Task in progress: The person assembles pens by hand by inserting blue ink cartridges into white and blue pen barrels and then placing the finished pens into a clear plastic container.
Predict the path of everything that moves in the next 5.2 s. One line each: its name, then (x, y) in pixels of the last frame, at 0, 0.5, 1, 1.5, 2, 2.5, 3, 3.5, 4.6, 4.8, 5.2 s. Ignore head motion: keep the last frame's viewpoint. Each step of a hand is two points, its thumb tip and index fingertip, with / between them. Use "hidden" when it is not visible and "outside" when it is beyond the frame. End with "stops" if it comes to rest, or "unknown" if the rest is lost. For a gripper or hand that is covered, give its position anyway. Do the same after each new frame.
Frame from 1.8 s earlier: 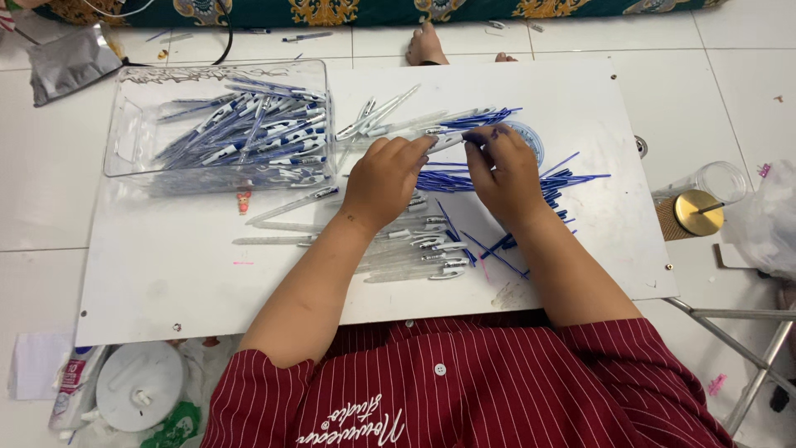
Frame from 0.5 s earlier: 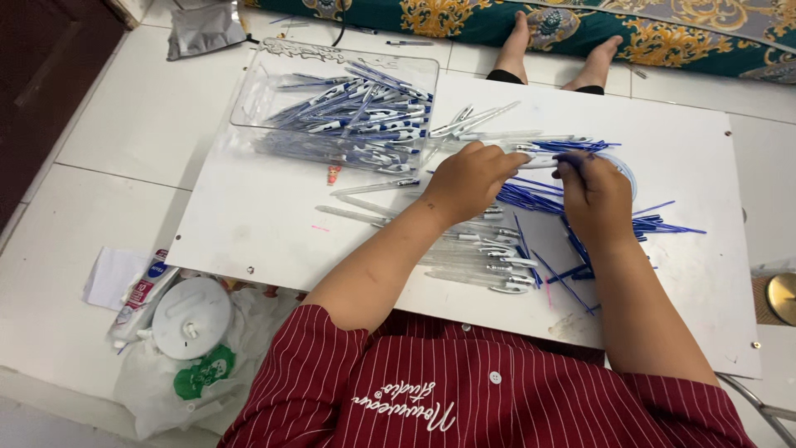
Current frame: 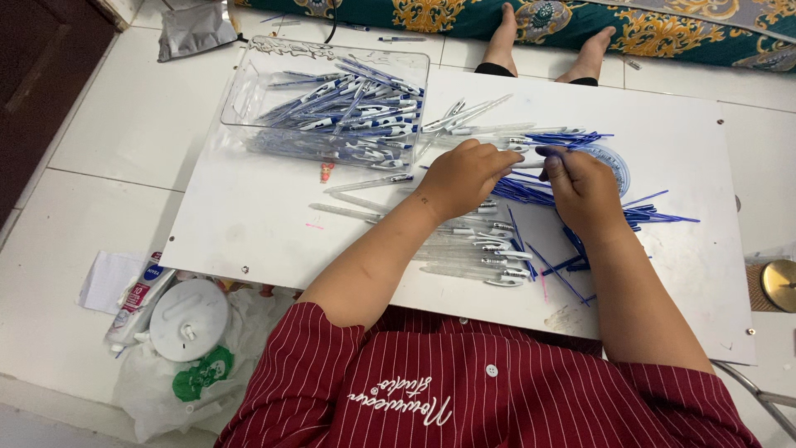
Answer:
clear pen barrel with white clip: (521, 162) (506, 149) (512, 154) (507, 157) (510, 160) (504, 147) (505, 143) (518, 159) (509, 141) (519, 146) (516, 144)
thin blue ink cartridge: hidden hidden hidden hidden (516, 173) (533, 154) (548, 136) hidden hidden hidden hidden
left hand: (508, 168)/(517, 162) (501, 156)/(509, 146) (502, 159)/(508, 150) (502, 163)/(507, 153) (501, 165)/(506, 154) (500, 156)/(506, 141) (494, 146)/(498, 137) (501, 162)/(508, 155) (498, 149)/(501, 139) (505, 159)/(508, 146) (501, 156)/(504, 145)
right hand: (551, 154)/(541, 168) (528, 182)/(537, 166) (519, 197)/(515, 185) (518, 198)/(515, 184) (522, 197)/(521, 182) (548, 161)/(545, 158) (574, 147)/(566, 145) (556, 160)/(547, 144) (586, 214)/(589, 207) (576, 220)/(577, 213) (557, 191)/(560, 185)

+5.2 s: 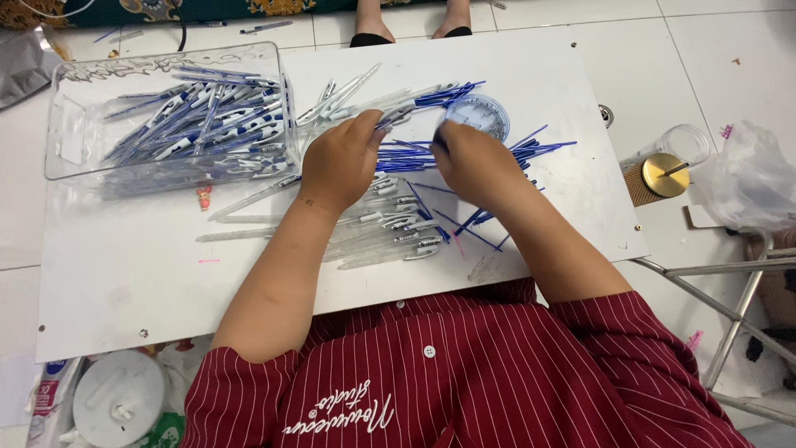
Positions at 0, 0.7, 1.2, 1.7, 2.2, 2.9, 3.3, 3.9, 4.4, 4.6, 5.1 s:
clear pen barrel with white clip: (389, 116) (395, 123) (398, 126) (403, 137) hidden hidden hidden hidden hidden hidden hidden
short dark blue pen plunger: (440, 139) (447, 93) (422, 112) hidden hidden hidden hidden hidden hidden hidden hidden
clear pen barrel with white clip: hidden hidden hidden hidden hidden hidden hidden (375, 149) (382, 125) (388, 128) (394, 137)
left hand: (379, 132)/(379, 120) (386, 139)/(391, 121) (388, 140)/(388, 130) (393, 145)/(399, 136) (231, 81)/(200, 44) (385, 162)/(375, 159) (378, 158)/(371, 162) (370, 151)/(375, 144) (369, 129)/(376, 124) (378, 132)/(381, 130) (387, 133)/(387, 131)
right hand: (443, 151)/(446, 144) (458, 90)/(461, 81) (425, 114)/(417, 108) (428, 109)/(432, 149) (489, 75)/(501, 53) (465, 110)/(476, 110) (465, 115)/(472, 117) (458, 109)/(465, 107) (419, 124)/(416, 118) (413, 129)/(410, 120) (406, 140)/(406, 123)

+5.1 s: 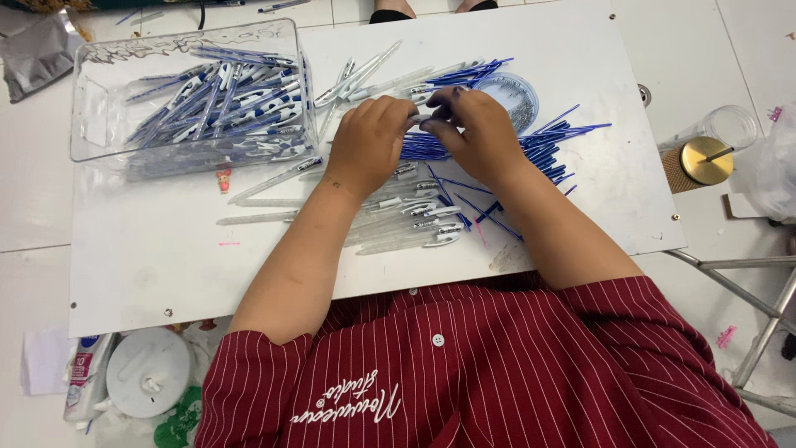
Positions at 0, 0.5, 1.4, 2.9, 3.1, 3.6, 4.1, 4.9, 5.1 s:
clear pen barrel with white clip: (417, 119) (408, 111) (409, 107) (414, 121) (412, 114) (412, 111) (416, 114) (429, 116) (356, 63)
thin blue ink cartridge: hidden (423, 130) (442, 95) hidden hidden hidden hidden hidden hidden
short dark blue pen plunger: hidden hidden hidden hidden (454, 121) (451, 93) (446, 101) hidden hidden
left hand: (409, 116)/(409, 114) (402, 110)/(401, 108) (386, 119)/(403, 105) (408, 118)/(405, 120) (404, 112)/(404, 115) (405, 113)/(408, 108) (411, 118)/(410, 114) (414, 121)/(419, 111) (344, 68)/(344, 63)
right hand: (429, 123)/(430, 105) (442, 131)/(441, 121) (469, 87)/(453, 82) (474, 165)/(460, 144) (460, 140)/(450, 121) (474, 84)/(477, 73) (455, 97)/(454, 91) (458, 94)/(449, 123) (492, 69)/(478, 70)

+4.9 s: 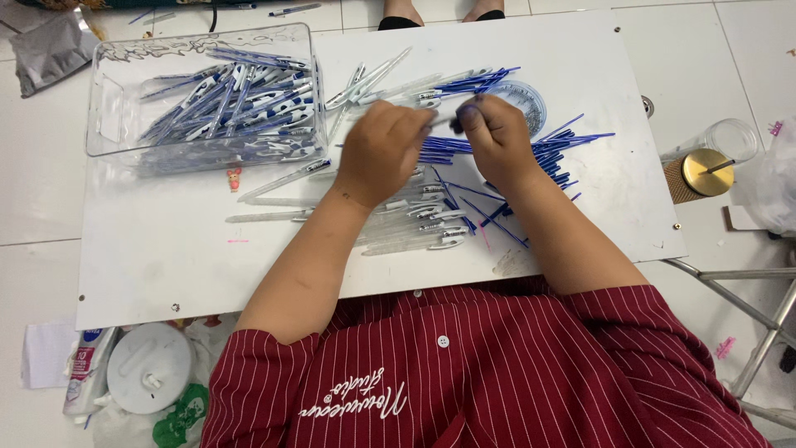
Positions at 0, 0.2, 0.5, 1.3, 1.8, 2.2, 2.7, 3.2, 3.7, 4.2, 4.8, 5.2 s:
clear pen barrel with white clip: (438, 121) (368, 67) (277, 54) hidden hidden hidden hidden hidden hidden hidden hidden hidden
clear pen barrel with white clip: hidden hidden hidden hidden hidden hidden (419, 150) (418, 135) (431, 137) (406, 126) stops
left hand: (423, 124)/(429, 115) (357, 71)/(357, 66) (289, 83)/(307, 43) (409, 158)/(400, 165) (410, 160)/(407, 161) (412, 158)/(407, 154) (419, 153)/(415, 149) (423, 135)/(427, 123) (427, 143)/(434, 131) (416, 129)/(412, 115) (420, 134)/(418, 121) (420, 126)/(414, 110)
right hand: (467, 99)/(457, 127) (501, 76)/(486, 76) (526, 66)/(520, 54) (498, 107)/(501, 103) (500, 108)/(511, 112) (505, 115)/(508, 114) (483, 95)/(482, 88) (443, 129)/(443, 119) (437, 135)/(444, 127) (449, 177)/(449, 163) (450, 169)/(446, 157) (447, 139)/(439, 123)

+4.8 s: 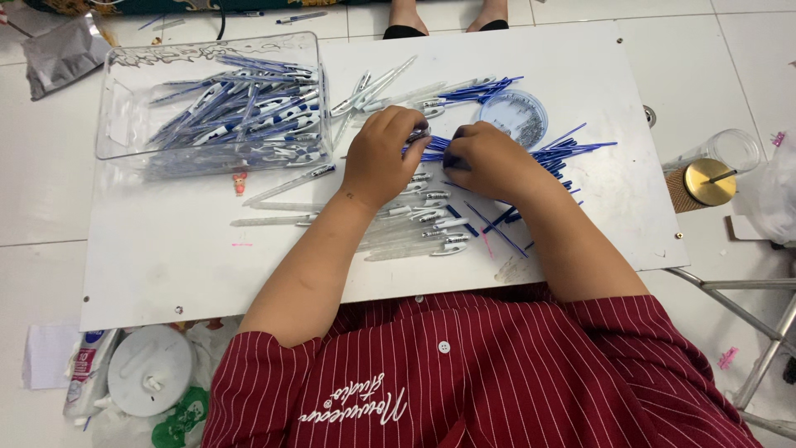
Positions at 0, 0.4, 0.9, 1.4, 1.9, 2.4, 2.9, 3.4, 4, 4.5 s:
clear pen barrel with white clip: (417, 132) (413, 127) (369, 117) (421, 123) (427, 126) (399, 107) (424, 123) (426, 122) (436, 125) (426, 119)
thin blue ink cartridge: hidden (444, 130) (520, 116) (515, 88) (490, 90) hidden hidden hidden hidden hidden
short dark blue pen plunger: hidden hidden hidden hidden hidden hidden hidden (462, 116) (463, 121) (481, 96)
left hand: (425, 137)/(423, 125) (424, 130)/(418, 114) (357, 79)/(361, 68) (429, 132)/(437, 110) (435, 134)/(439, 109) (409, 114)/(410, 97) (426, 131)/(422, 114) (424, 133)/(430, 112) (426, 137)/(439, 114) (418, 130)/(428, 109)
right hand: (454, 173)/(450, 161) (451, 143)/(443, 127) (498, 107)/(483, 78) (470, 112)/(456, 108) (449, 124)/(443, 99) (471, 137)/(475, 129) (493, 148)/(494, 131) (463, 120)/(457, 114) (460, 125)/(466, 118) (485, 100)/(478, 98)

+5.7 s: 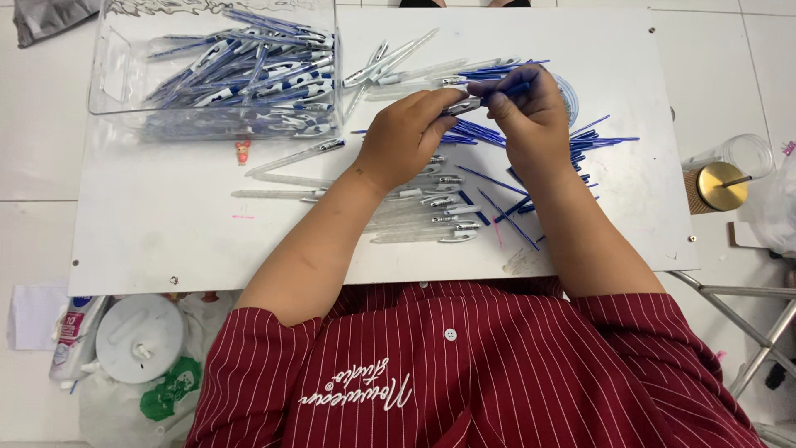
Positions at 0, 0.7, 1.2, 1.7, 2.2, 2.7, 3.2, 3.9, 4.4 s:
short dark blue pen plunger: (502, 93) (480, 99) hidden hidden hidden hidden hidden hidden hidden
clear pen barrel with white clip: hidden hidden hidden hidden hidden hidden (418, 155) (422, 153) (433, 145)
left hand: (451, 120)/(462, 96) (449, 119)/(455, 85) (451, 126)/(460, 101) (451, 119)/(456, 98) (440, 107)/(453, 93) (341, 55)/(336, 7) (411, 162)/(413, 153) (413, 155)/(419, 149) (419, 138)/(417, 147)
right hand: (492, 94)/(505, 88) (489, 92)/(494, 77) (481, 102)/(483, 114) (496, 82)/(492, 103) (505, 85)/(498, 99) (564, 54)/(572, 39) (526, 102)/(534, 95) (539, 73)/(540, 77) (530, 69)/(526, 66)

